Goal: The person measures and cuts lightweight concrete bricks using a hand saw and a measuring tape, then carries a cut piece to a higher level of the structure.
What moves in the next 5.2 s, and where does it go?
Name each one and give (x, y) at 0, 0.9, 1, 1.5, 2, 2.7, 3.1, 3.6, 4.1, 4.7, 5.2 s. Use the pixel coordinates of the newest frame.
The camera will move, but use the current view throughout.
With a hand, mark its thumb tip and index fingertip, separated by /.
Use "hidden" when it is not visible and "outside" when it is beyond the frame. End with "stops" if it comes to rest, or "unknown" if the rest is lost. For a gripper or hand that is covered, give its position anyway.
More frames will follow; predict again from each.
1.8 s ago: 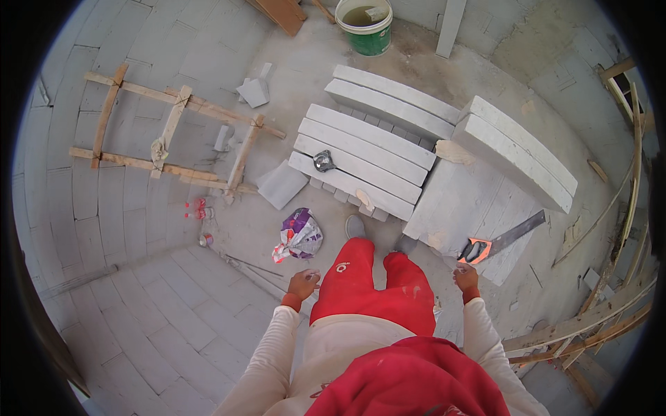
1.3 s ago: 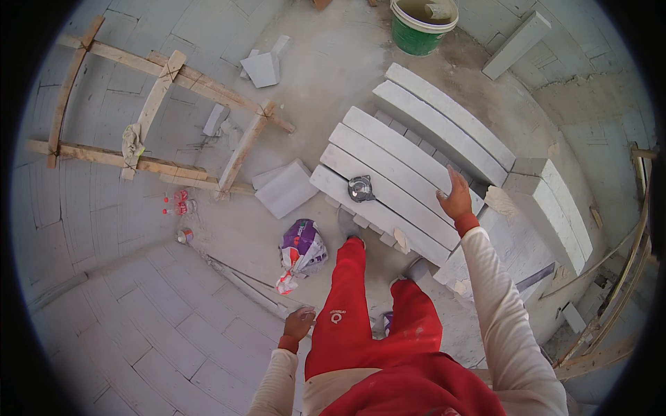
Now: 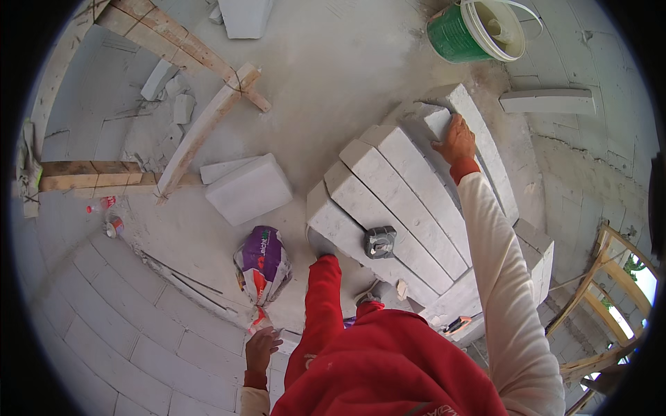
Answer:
long grey lightweight concrete block: (450, 156) (591, 261) (590, 284) (476, 309) (455, 283) (449, 283) stops
black and silver tape measure with green tape: (380, 241) (380, 241) (380, 241) (380, 241) (380, 241) (380, 241) (377, 236) (392, 331) (399, 339) (386, 302) (371, 281)
left hand: (268, 336)/(272, 329) (379, 263)/(376, 239) (436, 249)/(435, 227) (415, 284)/(411, 274) (416, 263)/(404, 253) (400, 275)/(393, 257) (369, 244)/(373, 214) (399, 319)/(383, 318) (401, 340)/(394, 315) (375, 290)/(366, 278) (375, 276)/(370, 270)
right hand: (435, 144)/(453, 117) (597, 349)/(607, 334) (595, 379)/(600, 361) (506, 353)/(500, 344) (474, 317)/(468, 309) (447, 317)/(442, 310) (418, 312)/(413, 305) (400, 348)/(397, 323) (398, 348)/(392, 329) (459, 320)/(459, 318) (457, 314)/(458, 312)

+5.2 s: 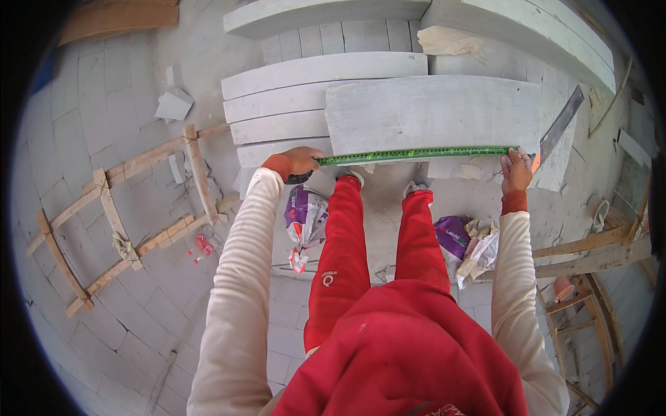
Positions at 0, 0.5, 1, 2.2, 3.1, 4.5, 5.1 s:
black and silver tape measure with green tape: (299, 174) (309, 172) (306, 170) (305, 175) (299, 154) (296, 144) (282, 106)
left hand: (318, 167)/(319, 165) (331, 164)/(328, 165) (329, 159)/(328, 159) (325, 164)/(324, 168) (322, 140)/(322, 143) (319, 144)/(316, 135) (276, 108)/(261, 84)
right hand: (511, 150)/(517, 147) (523, 150)/(529, 147) (520, 152)/(525, 147) (521, 151)/(522, 150) (527, 124)/(527, 123) (523, 125)/(523, 124) (503, 170)/(517, 162)

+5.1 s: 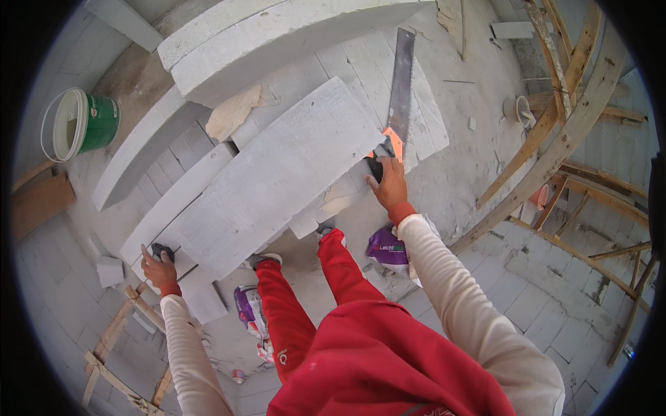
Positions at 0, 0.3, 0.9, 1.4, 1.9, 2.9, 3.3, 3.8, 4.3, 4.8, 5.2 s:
long grey lightweight concrete block: (276, 177) (276, 177) (256, 173) (274, 161) stops
hand saw with orange handle: (398, 109) (416, 116) (433, 131) (364, 171) (358, 167) (362, 178) (363, 177) (360, 173) (357, 172) (361, 187) (362, 190)
left hand: (163, 252)/(142, 241) (179, 239)/(164, 246) (162, 228)/(163, 240) (310, 106)/(279, 94) (315, 92)/(284, 93) (309, 87)/(285, 88) (308, 87)/(286, 87) (309, 86)/(287, 85) (307, 86)/(285, 85) (305, 86)/(284, 84) (294, 86)/(281, 82)
right hand: (371, 176)/(379, 158) (408, 183)/(414, 168) (445, 198)/(443, 196) (398, 245)/(401, 240) (384, 231)/(389, 228) (388, 237)/(394, 238) (388, 235)/(394, 237) (388, 238)/(394, 240) (383, 234)/(391, 238) (386, 247)/(395, 251) (387, 249)/(394, 254)

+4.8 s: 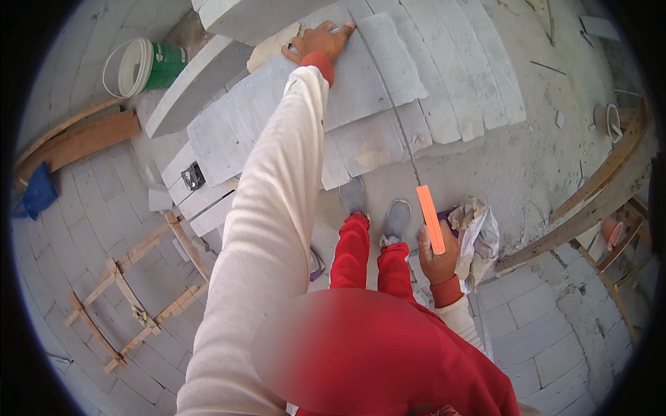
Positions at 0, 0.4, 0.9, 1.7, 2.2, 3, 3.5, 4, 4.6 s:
long grey lightweight concrete block: (310, 100) (310, 100) (310, 100) (310, 100) (310, 100) (310, 100) (310, 103) (303, 129) (301, 135)
hand saw with orange handle: (405, 140) (405, 144) (401, 125) (395, 108) (396, 106) (393, 101) (400, 126) (419, 173) (422, 212)
left hand: (351, 25)/(333, 26) (339, 25)/(330, 23) (340, 24)/(332, 23) (345, 24)/(329, 21) (356, 56)/(329, 26) (351, 82)/(326, 31) (356, 90)/(332, 42) (371, 129)/(350, 75) (373, 123)/(353, 70)
right hand: (419, 221)/(430, 230) (419, 224)/(428, 234) (418, 211)/(428, 219) (415, 201)/(423, 206) (412, 191)/(420, 199) (415, 182)/(427, 161) (423, 216)/(434, 188) (424, 258)/(440, 230) (431, 273)/(445, 243)

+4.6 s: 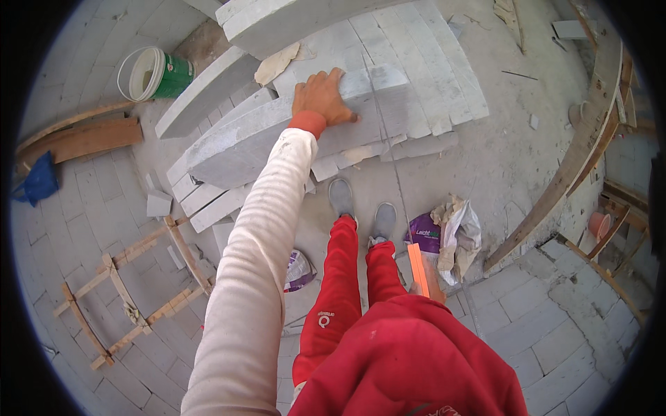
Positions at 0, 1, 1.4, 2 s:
hand saw with orange handle: (395, 177) (393, 159) (394, 140) (413, 175)
left hand: (356, 117)/(341, 77) (356, 131)/(346, 92) (352, 124)/(344, 85) (353, 112)/(342, 80)
right hand: (408, 228)/(418, 203) (410, 237)/(424, 209) (416, 218)/(424, 191) (434, 234)/(441, 203)

